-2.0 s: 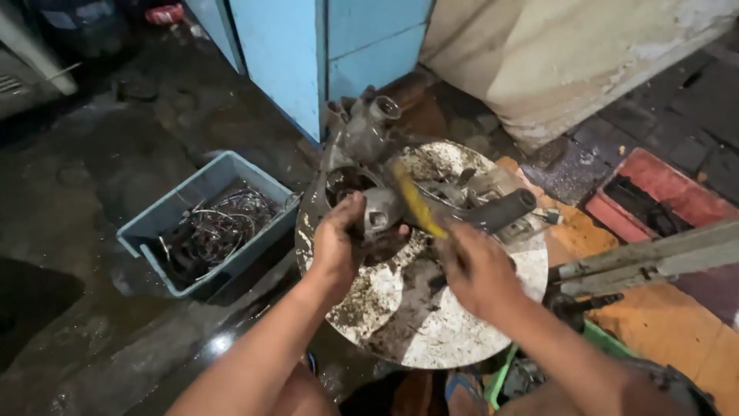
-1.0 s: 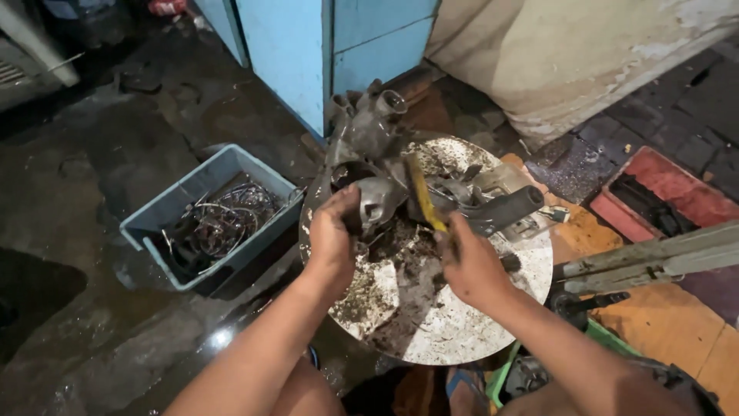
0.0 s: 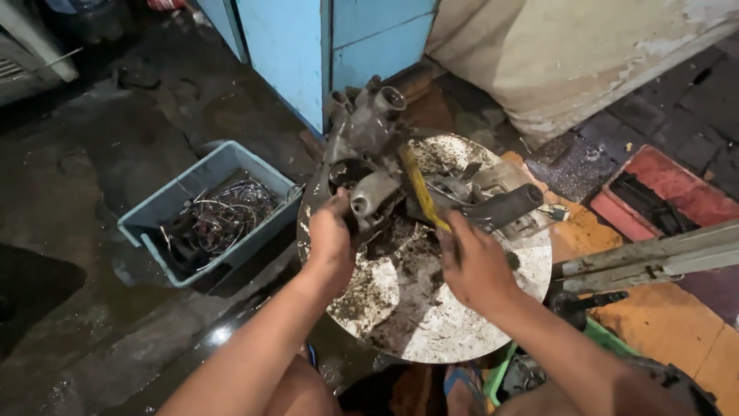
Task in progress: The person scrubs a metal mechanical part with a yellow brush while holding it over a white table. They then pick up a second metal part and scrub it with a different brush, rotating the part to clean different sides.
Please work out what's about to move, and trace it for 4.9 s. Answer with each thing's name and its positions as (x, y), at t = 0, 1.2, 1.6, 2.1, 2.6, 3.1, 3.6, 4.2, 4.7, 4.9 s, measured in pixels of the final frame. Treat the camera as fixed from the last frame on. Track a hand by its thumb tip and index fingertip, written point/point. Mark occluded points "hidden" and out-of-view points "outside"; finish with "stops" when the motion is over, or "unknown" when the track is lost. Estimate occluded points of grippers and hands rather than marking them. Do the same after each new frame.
yellow wire brush: (426, 203) (447, 210) (439, 215) (446, 175) (431, 192) (404, 215) (429, 195) (416, 209) (423, 203) (407, 216)
small gray domed metal housing: (372, 202) (396, 209) (395, 217) (404, 199) (384, 199) (372, 205) (391, 210) (366, 198) (393, 223) (350, 190)
left hand: (342, 187)/(361, 193) (419, 231)/(389, 204) (403, 241)/(385, 216) (411, 217)/(397, 211) (403, 214)/(385, 186) (396, 215)/(376, 176) (406, 225)/(393, 199) (387, 224)/(361, 190) (399, 238)/(390, 218) (366, 213)/(346, 189)
right hand: (442, 246)/(433, 221) (464, 242)/(454, 226) (460, 248)/(449, 230) (459, 206)/(450, 184) (455, 232)/(445, 187) (440, 255)/(422, 213) (446, 224)/(437, 202) (446, 254)/(430, 215) (444, 252)/(433, 213) (442, 268)/(419, 221)

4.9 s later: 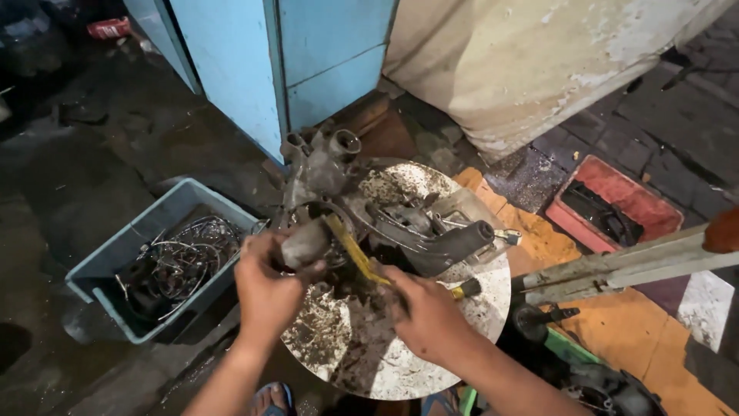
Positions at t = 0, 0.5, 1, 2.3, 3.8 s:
yellow wire brush: (363, 263) (379, 247) (375, 253) (382, 248) (376, 275)
small gray domed metal housing: (304, 244) (342, 268) (335, 265) (338, 255) (321, 265)
left hand: (321, 266)/(299, 243) (356, 279)/(343, 263) (353, 274)/(340, 253) (349, 279)/(333, 251) (358, 283)/(314, 215)
right hand: (399, 313)/(375, 267) (407, 291)/(389, 257) (404, 301)/(388, 256) (403, 289)/(389, 247) (416, 308)/(385, 270)

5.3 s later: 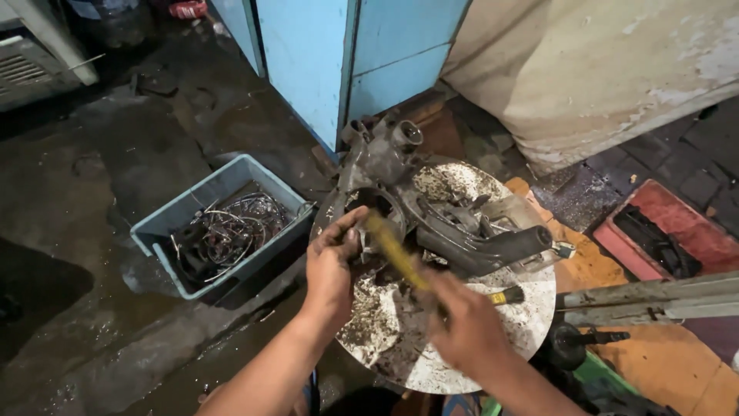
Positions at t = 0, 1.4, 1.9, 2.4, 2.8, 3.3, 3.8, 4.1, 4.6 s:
yellow wire brush: (406, 266) (429, 255) (433, 260) (433, 261) (438, 242) (418, 252) (413, 266) (416, 260) (420, 264)
small gray domed metal housing: (372, 240) (371, 237) (376, 241) (376, 244) (383, 245) (381, 247) (377, 251) (383, 251) (387, 254)
left hand: (357, 241)/(362, 209) (359, 235)/(365, 209) (367, 236)/(371, 206) (365, 233)/(371, 210) (362, 241)/(367, 215) (359, 242)/(364, 216) (363, 242)/(368, 216) (368, 246)/(365, 218) (373, 242)/(368, 220)
right hand: (420, 297)/(409, 251) (463, 294)/(441, 252) (470, 283)/(450, 263) (466, 285)/(451, 268) (458, 274)/(447, 241) (434, 289)/(426, 264) (442, 314)/(419, 266) (437, 297)/(421, 275) (436, 304)/(430, 270)

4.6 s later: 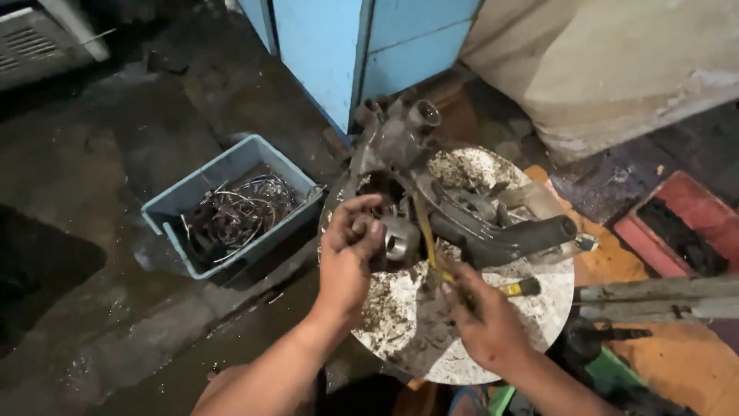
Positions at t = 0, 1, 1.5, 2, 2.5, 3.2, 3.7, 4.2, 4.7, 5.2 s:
yellow wire brush: (431, 252) (418, 259) (454, 289) (458, 239) (448, 218) (435, 236) (441, 233) (420, 241) (507, 249) (470, 279)
small gray domed metal housing: (397, 240) (388, 237) (420, 260) (426, 249) (405, 236) (401, 232) (395, 233) (393, 241) (447, 282) (443, 278)
left hand: (383, 228)/(378, 205) (373, 223)/(371, 204) (441, 292)/(442, 220) (397, 286)/(423, 218) (401, 263)/(397, 206) (407, 262)/(396, 193) (415, 258)/(382, 191) (365, 208)/(384, 209) (441, 306)/(445, 265) (429, 280)/(432, 245)
right hand: (446, 294)/(441, 258) (443, 296)/(428, 255) (460, 256)/(456, 252) (451, 252)/(458, 239) (459, 252)/(451, 228) (462, 287)/(451, 255) (461, 277)/(455, 248) (440, 293)/(433, 242) (525, 282)/(517, 254) (486, 325)/(482, 291)

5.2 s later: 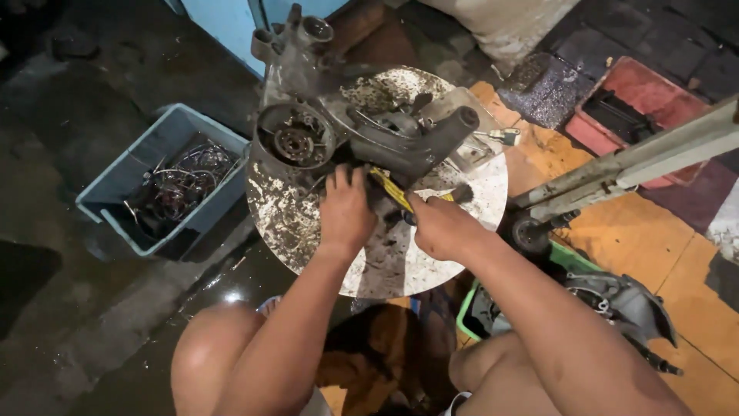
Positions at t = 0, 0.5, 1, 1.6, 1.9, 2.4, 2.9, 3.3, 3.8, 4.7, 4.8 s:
yellow wire brush: (398, 196) (407, 208) (396, 199) (401, 201) (400, 205) (410, 196) (410, 190) (414, 167) (423, 105) (366, 126) (384, 112)
small gray domed metal housing: (375, 202) (366, 188) stops
metal shaft with toothed gear: (415, 111) (415, 111) (414, 110) (392, 93) (392, 94) (392, 94) (401, 72) (378, 30) (329, 129) (319, 133) (317, 129)
left hand: (362, 207)/(359, 172) (373, 146)/(374, 126) (405, 111)/(404, 108) (377, 95)/(378, 82) (394, 107)/(383, 104) (390, 109)/(383, 106) (397, 82)/(387, 87) (380, 40)/(382, 58) (325, 144)/(341, 151) (332, 131)/(353, 142) (319, 129)/(343, 141)
right hand: (417, 237)/(413, 206) (436, 247)/(435, 238) (441, 222)/(421, 211) (447, 231)/(421, 212) (445, 231)/(418, 211) (443, 217)/(427, 212) (449, 211)/(423, 197) (461, 199)/(427, 175) (445, 143)/(435, 104) (402, 154)/(383, 132) (416, 130)/(399, 116)

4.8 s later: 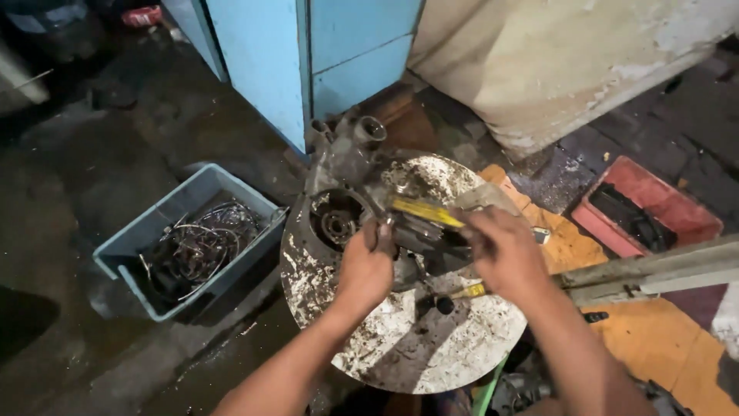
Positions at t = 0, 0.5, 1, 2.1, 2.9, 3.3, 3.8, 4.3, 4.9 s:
yellow wire brush: (439, 215) (428, 203) (438, 209) (429, 216) (429, 210) (427, 215) (434, 202) (436, 211) (452, 208)
metal shaft with toothed gear: (385, 231) (385, 223) (388, 231) (376, 231) (367, 228) (378, 239) (380, 249) (387, 247) (383, 233)
left hand: (387, 231)/(402, 240) (382, 230)/(401, 243) (382, 233)/(402, 248) (387, 236)/(388, 234) (355, 217)/(379, 227) (366, 230)/(382, 244) (373, 225)/(389, 250) (376, 233)/(391, 254) (393, 252)/(389, 237)
right hand: (468, 235)/(454, 221) (463, 246)/(449, 220) (462, 246)/(456, 222) (451, 239)/(445, 226) (453, 226)/(446, 209) (448, 228)/(448, 218) (452, 226)/(452, 215) (452, 227)/(454, 219) (458, 232)/(459, 218)

